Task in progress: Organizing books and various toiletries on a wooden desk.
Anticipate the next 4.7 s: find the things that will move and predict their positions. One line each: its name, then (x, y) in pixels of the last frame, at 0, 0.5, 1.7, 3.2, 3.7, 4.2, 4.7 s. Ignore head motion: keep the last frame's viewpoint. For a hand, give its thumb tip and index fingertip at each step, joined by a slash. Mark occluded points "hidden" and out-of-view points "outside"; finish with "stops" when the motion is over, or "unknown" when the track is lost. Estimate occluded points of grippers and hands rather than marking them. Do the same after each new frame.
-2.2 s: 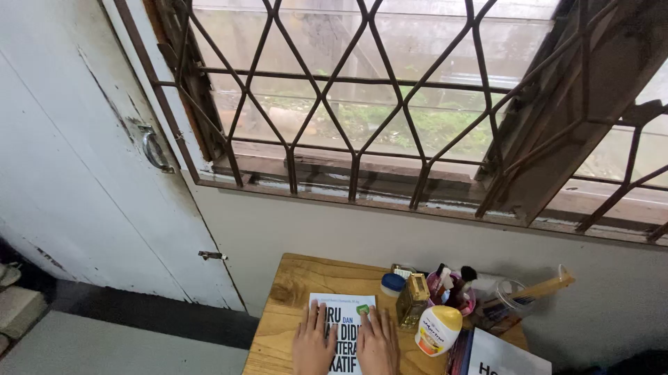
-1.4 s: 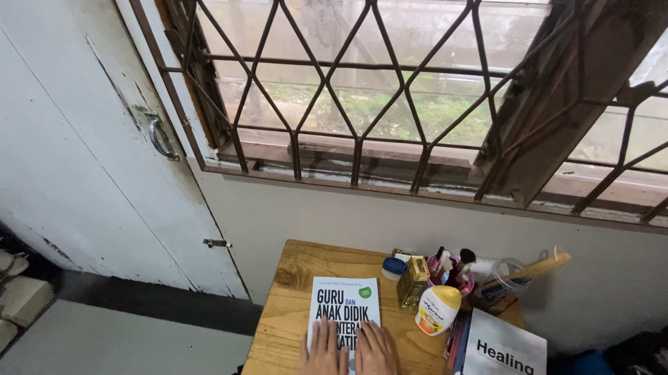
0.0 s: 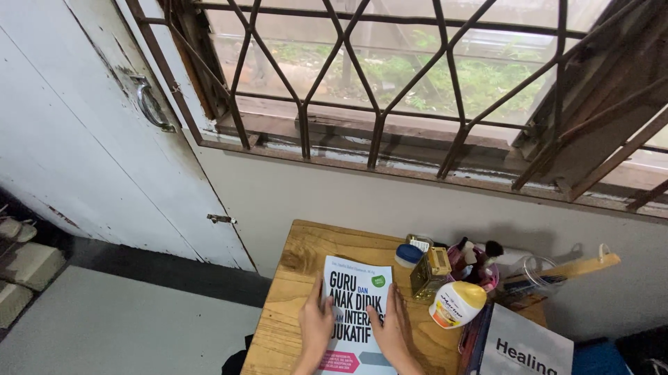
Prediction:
white Guru dan Anak Didik book: (355, 316) (352, 314) (326, 256) (318, 206) stops
left hand: (329, 297)/(318, 275) (329, 299)/(324, 281) (297, 235)/(291, 217) (288, 210)/(279, 189) (286, 206)/(279, 185) (288, 205)/(280, 184) (291, 201)/(279, 177)
right hand: (369, 307)/(394, 283) (368, 293)/(388, 280) (355, 232)/(364, 223) (345, 213)/(351, 202) (347, 209)/(350, 202) (346, 208)/(349, 201) (345, 200)/(363, 184)

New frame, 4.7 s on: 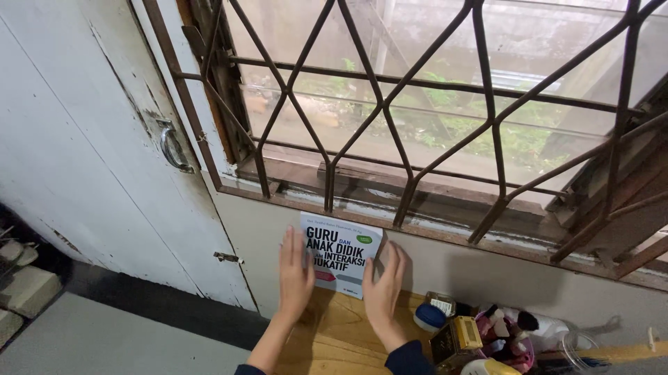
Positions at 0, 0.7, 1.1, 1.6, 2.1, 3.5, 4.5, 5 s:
left hand: (310, 255)/(299, 229) (323, 251)/(323, 224) (319, 284)/(305, 258) (332, 333)/(324, 311) outside/(339, 351) outside outside outside
right hand: (369, 259)/(390, 242) (366, 260)/(366, 234) (353, 291)/(377, 269) (339, 337)/(352, 316) outside/(362, 359) outside outside outside

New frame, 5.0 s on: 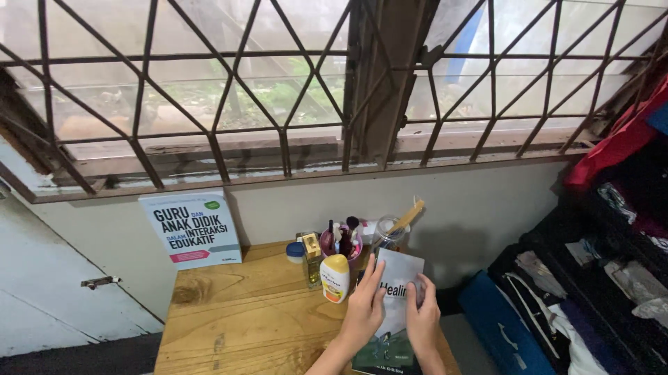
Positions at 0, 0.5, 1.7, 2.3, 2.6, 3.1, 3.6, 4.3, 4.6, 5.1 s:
white and green Healing book: (392, 311) (372, 267) (223, 262) (195, 250) (189, 248) (194, 245) (198, 244) (197, 241) (193, 239) (189, 237)
left hand: (382, 290)/(381, 261) (353, 249)/(350, 217) (194, 250)/(172, 224) (175, 241)/(144, 222) (172, 241)/(141, 226) (179, 243)/(147, 225) (177, 263)/(152, 237) (178, 255)/(154, 235) stops
right hand: (409, 286)/(419, 276) (394, 249)/(406, 232) (249, 241)/(255, 219) (219, 234)/(226, 217) (213, 236)/(219, 220) (212, 238)/(229, 212) (222, 235)/(237, 215) (219, 232)/(235, 225) (215, 233)/(225, 218) (219, 233)/(224, 218)

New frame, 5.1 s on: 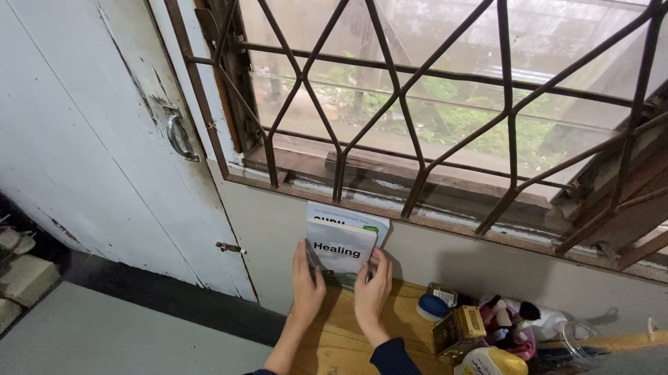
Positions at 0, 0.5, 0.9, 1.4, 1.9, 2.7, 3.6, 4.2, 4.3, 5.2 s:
white and green Healing book: (337, 257) (341, 259) (341, 272) stops
left hand: (315, 267)/(302, 242) (319, 270)/(305, 241) (348, 275)/(342, 245) (415, 295)/(411, 264) (535, 348)/(543, 316) outside outside outside outside outside
right hand: (366, 263)/(375, 249) (369, 266)/(375, 255) (385, 273)/(394, 258) (436, 298)/(445, 269) (554, 344)/(573, 317) outside outside outside outside outside

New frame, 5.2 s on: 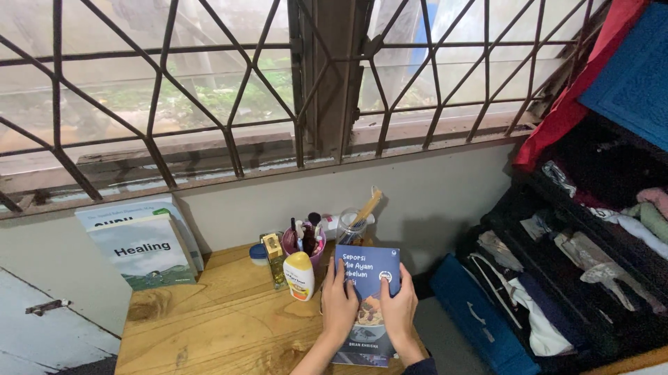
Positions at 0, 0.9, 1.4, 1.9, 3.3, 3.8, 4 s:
blue Seporsi Mie Ayam book: (366, 305) (336, 266) (266, 263) (196, 281) (142, 260) (140, 256) (139, 254)
left hand: (348, 282)/(339, 259) (318, 245)/(304, 219) (248, 243)/(226, 219) (183, 264)/(154, 243) (149, 257)/(96, 248) (143, 252)/(92, 241) (141, 251)/(90, 240)
right hand: (385, 277)/(400, 264) (357, 237)/(376, 219) (290, 229)/(307, 209) (224, 247)/(240, 224) (176, 251)/(189, 228) (180, 246)/(188, 229) (179, 244)/(187, 228)

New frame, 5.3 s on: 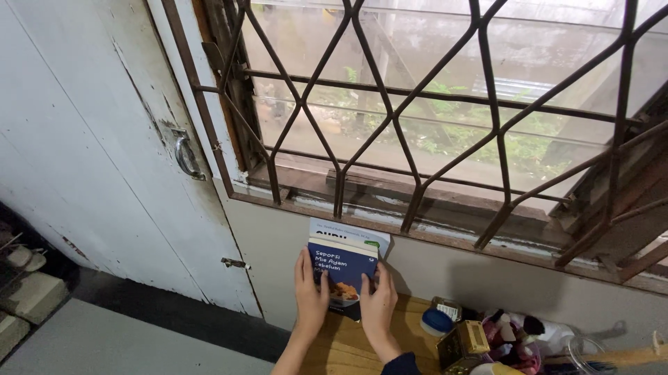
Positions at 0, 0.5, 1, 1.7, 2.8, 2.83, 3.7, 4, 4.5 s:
left hand: (323, 271)/(304, 247) (344, 282)/(333, 255) (395, 326)/(390, 298) outside/(532, 350) outside outside outside outside outside
right hand: (366, 276)/(378, 263) (374, 288)/(385, 267) (408, 339)/(411, 315) outside outside outside outside outside outside

